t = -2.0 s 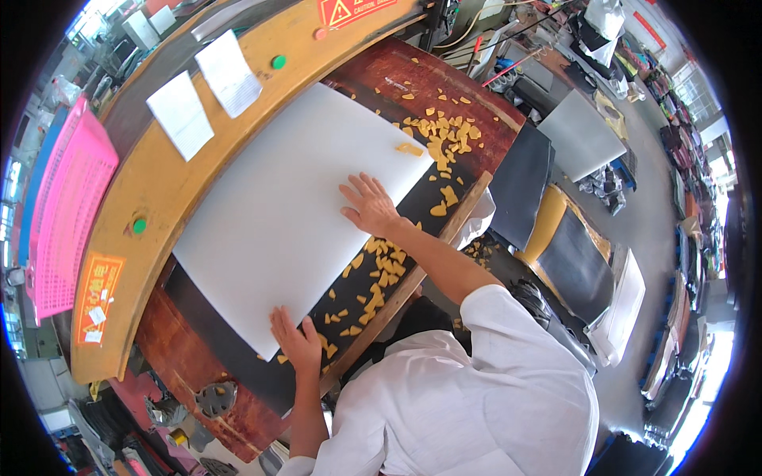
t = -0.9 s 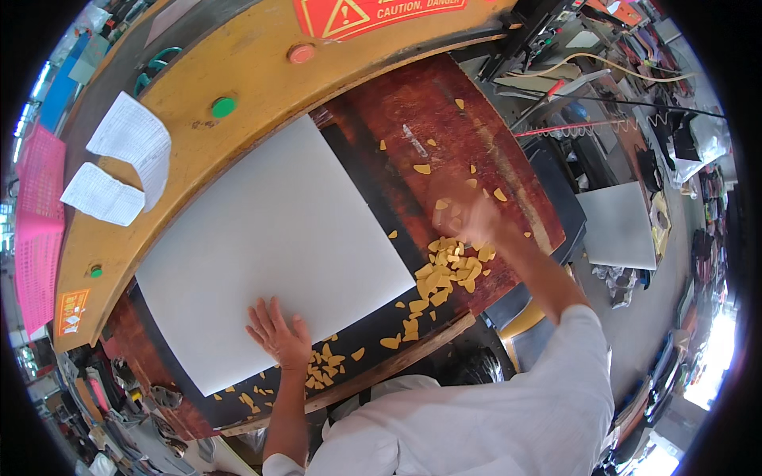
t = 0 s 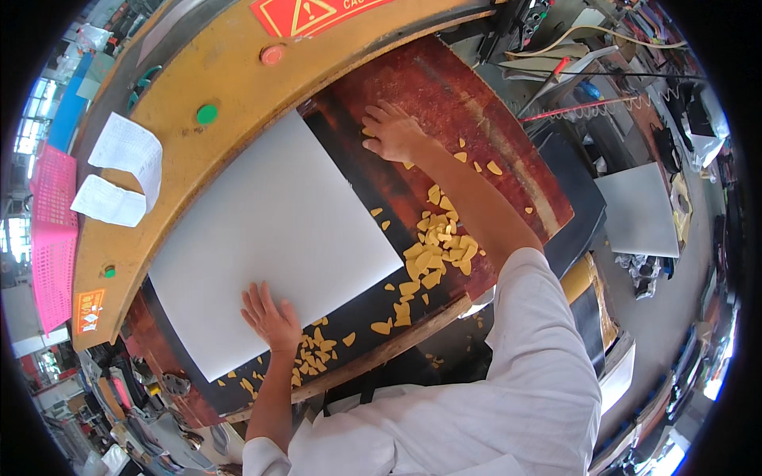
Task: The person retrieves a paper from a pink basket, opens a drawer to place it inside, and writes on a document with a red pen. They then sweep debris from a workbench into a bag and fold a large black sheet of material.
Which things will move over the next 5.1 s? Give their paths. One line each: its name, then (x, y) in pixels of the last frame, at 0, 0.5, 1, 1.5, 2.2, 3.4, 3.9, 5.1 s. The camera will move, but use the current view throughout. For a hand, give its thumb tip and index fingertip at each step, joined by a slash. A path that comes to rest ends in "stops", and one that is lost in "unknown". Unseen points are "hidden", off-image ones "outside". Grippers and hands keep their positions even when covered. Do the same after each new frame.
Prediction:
pile of yellow scraps: (437, 244) (443, 251) (452, 248) (443, 260) (429, 278) (431, 280) (422, 285) (467, 249)
left hand: (284, 299)/(263, 282) (288, 297)/(267, 279) (286, 292)/(265, 275) (283, 288)/(263, 271) (283, 275)/(262, 259) (274, 282)/(257, 266) stops
right hand: (376, 139)/(371, 120) (395, 219)/(380, 205) (454, 173)/(453, 151) (461, 206)/(464, 180) (475, 248)/(469, 236) (543, 206)/(492, 192) (448, 264)/(441, 267) (481, 284)/(480, 276)

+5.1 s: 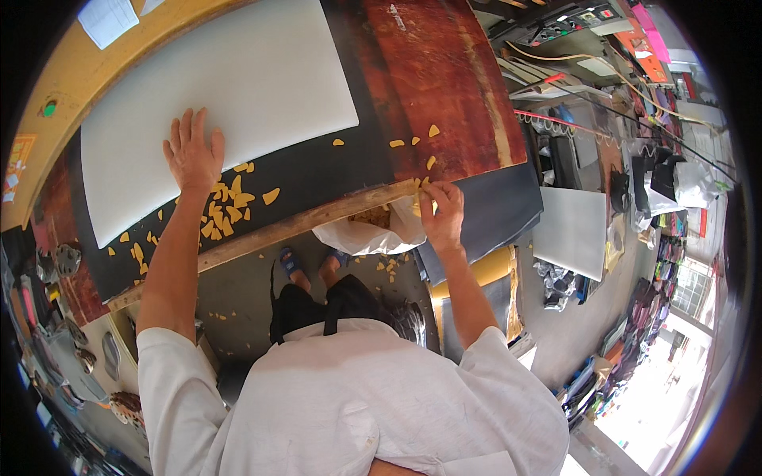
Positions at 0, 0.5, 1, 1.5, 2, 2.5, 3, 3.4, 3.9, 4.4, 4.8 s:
pile of yellow scraps: (226, 207) (226, 207) (226, 207) (226, 207) (201, 198) (207, 213) (207, 213) (202, 206) (231, 177) (269, 162) (295, 162)
right hand: (425, 197)/(426, 187) (406, 153)/(402, 140) (439, 187)/(438, 176) (376, 199)/(371, 189) (189, 238)/(182, 232) (222, 254)/(218, 247) (210, 245)/(206, 239) (164, 244)/(157, 242) (197, 243)/(188, 245) (208, 221)/(197, 218) (266, 192)/(250, 180)

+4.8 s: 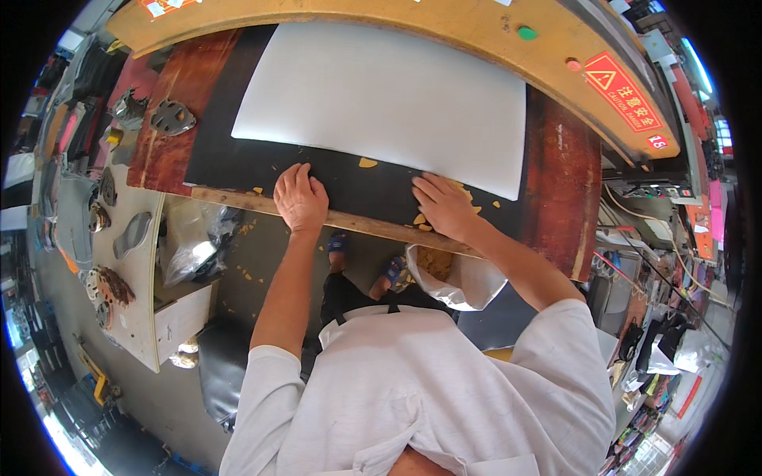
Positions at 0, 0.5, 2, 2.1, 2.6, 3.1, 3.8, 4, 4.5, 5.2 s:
pile of yellow scraps: (450, 200) (489, 208) (518, 218) (521, 215) (517, 232) (505, 254) hidden hidden hidden hidden
left hand: (311, 178)/(306, 166) (406, 187)/(384, 165) (374, 194)/(374, 181) stops
right hand: (422, 208)/(416, 190) (457, 223)/(449, 207) (495, 250)/(485, 235) (505, 249)/(497, 231) (519, 235)/(520, 225) (523, 265)/(524, 261) (516, 240)/(519, 239) (503, 240)/(509, 234) (526, 252)/(527, 250) (519, 274)/(520, 270)

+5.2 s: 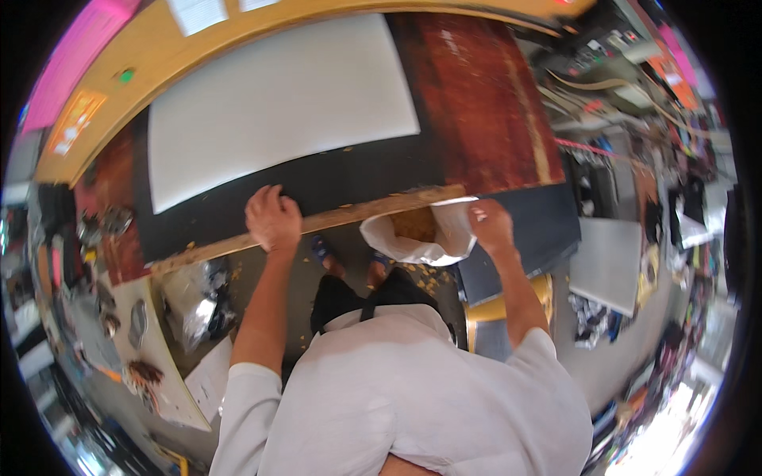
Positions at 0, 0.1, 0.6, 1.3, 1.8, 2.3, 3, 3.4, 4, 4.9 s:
white cutting board: (280, 101) (280, 101) (280, 101) (278, 111) (273, 122) stops
left hand: (282, 198)/(278, 187) (284, 198)/(278, 188) (283, 202)/(278, 192) (171, 179)/(164, 179) (180, 189)/(160, 196) (199, 244)/(193, 251) (242, 227)/(238, 232) (266, 235)/(266, 236) (279, 328)/(285, 337) (355, 268)/(349, 276)
right hand: (475, 204)/(474, 200) (476, 185)/(475, 179) (402, 131)/(404, 115) (424, 103)/(439, 109) (430, 110)/(450, 120) (420, 122)/(432, 117) (256, 221)/(255, 226) (423, 245)/(424, 237) (389, 249)/(388, 244) (429, 356)/(425, 356)

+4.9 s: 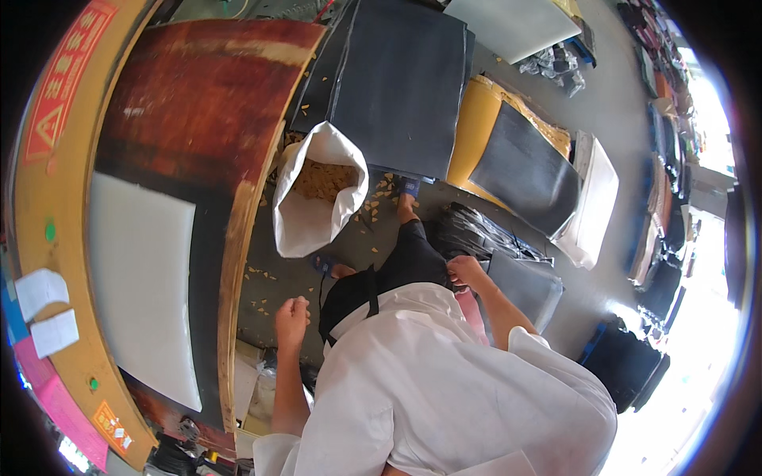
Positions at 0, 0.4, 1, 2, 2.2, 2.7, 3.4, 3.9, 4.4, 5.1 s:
large black sheets: (399, 89) (399, 89) (413, 87) (413, 79) (400, 78) (395, 91) (407, 92) (393, 89) (419, 78) (421, 65)
left hand: (300, 297)/(306, 303) (385, 206)/(387, 213) (402, 181)/(404, 189) (440, 119)/(433, 125) (437, 117)/(431, 124) (361, 108)/(347, 105) (341, 139)/(322, 145) (342, 122)/(336, 138) (426, 107)/(422, 116) (425, 106)/(417, 110)
right hand: (448, 265)/(446, 268) (453, 197)/(453, 200) (440, 158)/(438, 166) (440, 134)/(434, 136) (452, 110)/(448, 116) (452, 110)/(449, 116) (446, 114)/(440, 120) (436, 111)/(428, 116) (431, 128)/(423, 128) (444, 132)/(435, 130)

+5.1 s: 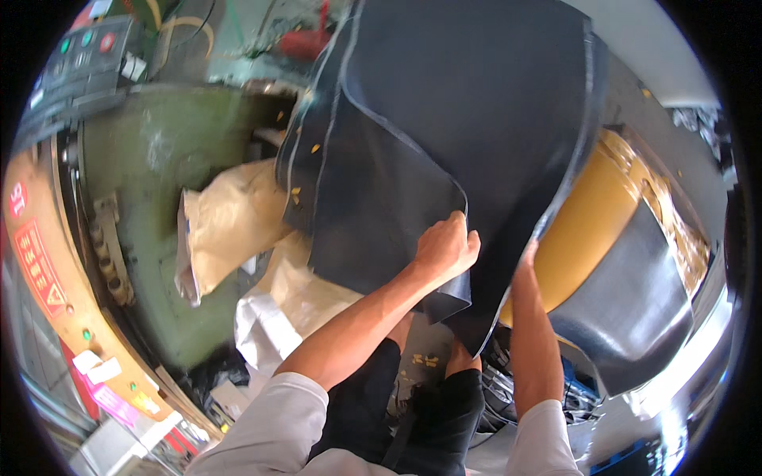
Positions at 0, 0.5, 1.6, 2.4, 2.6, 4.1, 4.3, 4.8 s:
large black sheets: (476, 131) (454, 192) (435, 225) (443, 299) (435, 298) (434, 304) (437, 303) (375, 355)
left hand: (465, 235)/(451, 236) (332, 238)/(324, 245) (314, 229)/(308, 238) (280, 374)/(296, 382) (277, 394)/(309, 399) (335, 408)/(357, 403) (360, 414)/(383, 415) (320, 468)/outside
right hand: (530, 226)/(517, 220) (536, 284)/(524, 277) (528, 297)/(525, 290) (529, 413)/(556, 396) (478, 325)/(487, 282) (448, 347)/(453, 313) (424, 401)/(433, 364) outside

